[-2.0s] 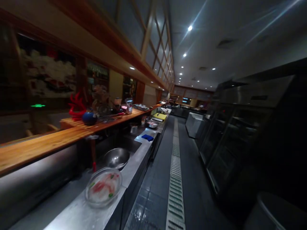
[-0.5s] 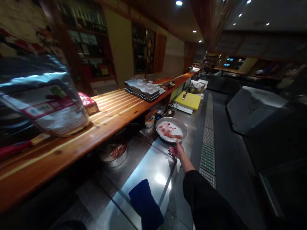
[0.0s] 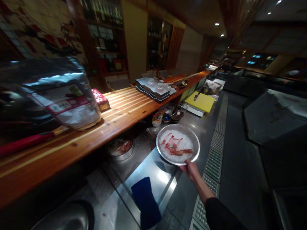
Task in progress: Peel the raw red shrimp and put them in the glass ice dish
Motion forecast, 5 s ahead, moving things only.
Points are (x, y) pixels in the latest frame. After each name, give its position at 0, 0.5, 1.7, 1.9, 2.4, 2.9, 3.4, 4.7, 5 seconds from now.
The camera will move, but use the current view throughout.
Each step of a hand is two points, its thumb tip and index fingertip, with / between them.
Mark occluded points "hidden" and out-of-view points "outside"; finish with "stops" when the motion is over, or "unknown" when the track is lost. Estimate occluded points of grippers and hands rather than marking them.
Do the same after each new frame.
right hand: (183, 161)/(183, 159) outside unknown

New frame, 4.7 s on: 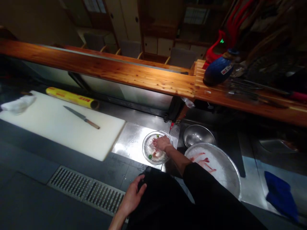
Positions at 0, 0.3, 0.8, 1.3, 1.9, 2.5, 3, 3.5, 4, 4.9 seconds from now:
left hand: (146, 183)/(145, 176) (142, 182)/(142, 175) (143, 180)/(142, 173) (153, 174)/(151, 167) (181, 175)/(178, 166) (199, 170)/(196, 166) (199, 165)/(194, 165) (200, 167)/(196, 164) (200, 169)/(195, 165) (195, 173)/(198, 165)

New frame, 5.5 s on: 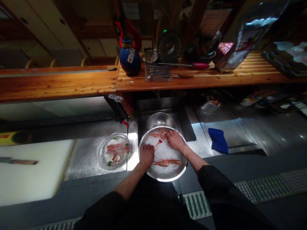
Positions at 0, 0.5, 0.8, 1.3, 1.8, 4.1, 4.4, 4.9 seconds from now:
left hand: (153, 150)/(153, 149) (154, 151)/(155, 149) (154, 151)/(156, 147) (153, 143)/(154, 138) (148, 153)/(150, 147) unknown
right hand: (168, 140)/(166, 135) (178, 140)/(178, 132) (167, 152)/(167, 148) (163, 142)/(162, 139) (172, 153)/(170, 152) (161, 147)/(159, 146) (166, 148)/(163, 148) (165, 152)/(163, 150)

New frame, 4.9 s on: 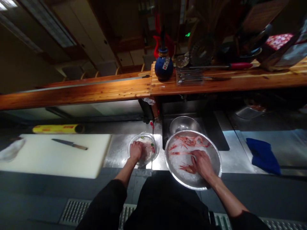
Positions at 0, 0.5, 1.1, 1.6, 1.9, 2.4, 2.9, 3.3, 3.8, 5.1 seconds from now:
peeled red shrimp: (141, 151) (142, 148) (183, 155) (180, 154) (180, 154) hidden hidden hidden hidden hidden
peeled red shrimp: hidden hidden hidden hidden (142, 149) (159, 144) (185, 157) (180, 156) (180, 156) hidden
peeled red shrimp: hidden hidden hidden hidden hidden hidden hidden (142, 151) (146, 148) (178, 160)
left hand: (143, 148)/(144, 146) (144, 147)/(143, 148) (180, 156)/(180, 156) (156, 151)/(157, 148) (144, 146)/(143, 146) (157, 143)/(156, 143) (178, 159)/(179, 157) (145, 150)/(145, 149) (147, 145)/(146, 146) (145, 153)/(145, 152)
right hand: (193, 157)/(191, 155) (183, 152)/(180, 148) (191, 157)/(189, 156) (194, 156)/(192, 156) (191, 156)/(190, 158) (172, 149)/(170, 139) (193, 158)/(191, 158) (197, 158)/(195, 159) (188, 153)/(185, 149) (188, 157)/(187, 160)

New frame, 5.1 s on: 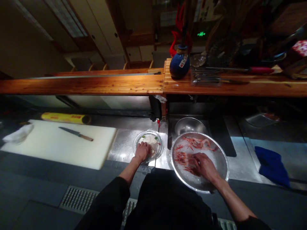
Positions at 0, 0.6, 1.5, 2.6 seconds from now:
peeled red shrimp: (148, 149) (139, 140) hidden (195, 160)
left hand: (150, 150)/(149, 149) (141, 139)/(142, 141) (134, 149)/(133, 144) (190, 163)/(194, 157)
right hand: (194, 158)/(193, 161) (182, 151)/(180, 151) (153, 143)/(154, 143) (203, 159)/(204, 160)

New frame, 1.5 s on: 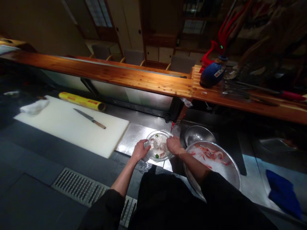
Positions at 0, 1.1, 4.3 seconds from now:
left hand: (150, 146)/(148, 141) (205, 171)/(209, 166) (87, 99)/(85, 94)
right hand: (167, 143)/(167, 144) (221, 170)/(221, 171) (105, 107)/(102, 104)

